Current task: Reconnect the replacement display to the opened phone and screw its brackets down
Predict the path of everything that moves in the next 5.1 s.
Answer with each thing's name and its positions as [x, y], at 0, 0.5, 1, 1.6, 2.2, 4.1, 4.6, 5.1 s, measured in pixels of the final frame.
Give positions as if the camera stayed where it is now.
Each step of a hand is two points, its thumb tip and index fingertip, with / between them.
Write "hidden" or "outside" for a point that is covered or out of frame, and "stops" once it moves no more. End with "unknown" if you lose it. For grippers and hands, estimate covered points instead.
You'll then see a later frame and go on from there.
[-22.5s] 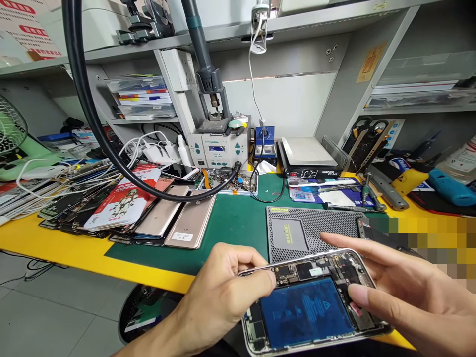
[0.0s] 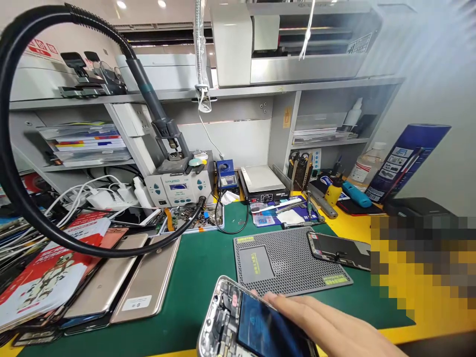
opened phone with blue battery: hidden [275, 293] [269, 265] [269, 266] [266, 271] [274, 268] [265, 264] [256, 267]

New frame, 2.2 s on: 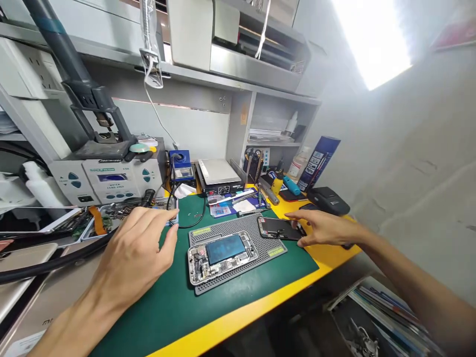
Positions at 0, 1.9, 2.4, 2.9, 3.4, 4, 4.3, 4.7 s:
opened phone with blue battery: [223, 255] [230, 251] [222, 247] [213, 251] [217, 254] [220, 257] [219, 259] [215, 264]
left hand: [175, 225]/[179, 213] [219, 274]/[231, 231] [217, 273]/[204, 217] [225, 267]/[189, 238] [181, 287]/[196, 225] [187, 287]/[197, 240] [191, 287]/[198, 251] [192, 293]/[198, 260]
right hand: [294, 235]/[287, 224] [296, 236]/[285, 223] [286, 234]/[263, 238] [224, 239]/[212, 243] unknown

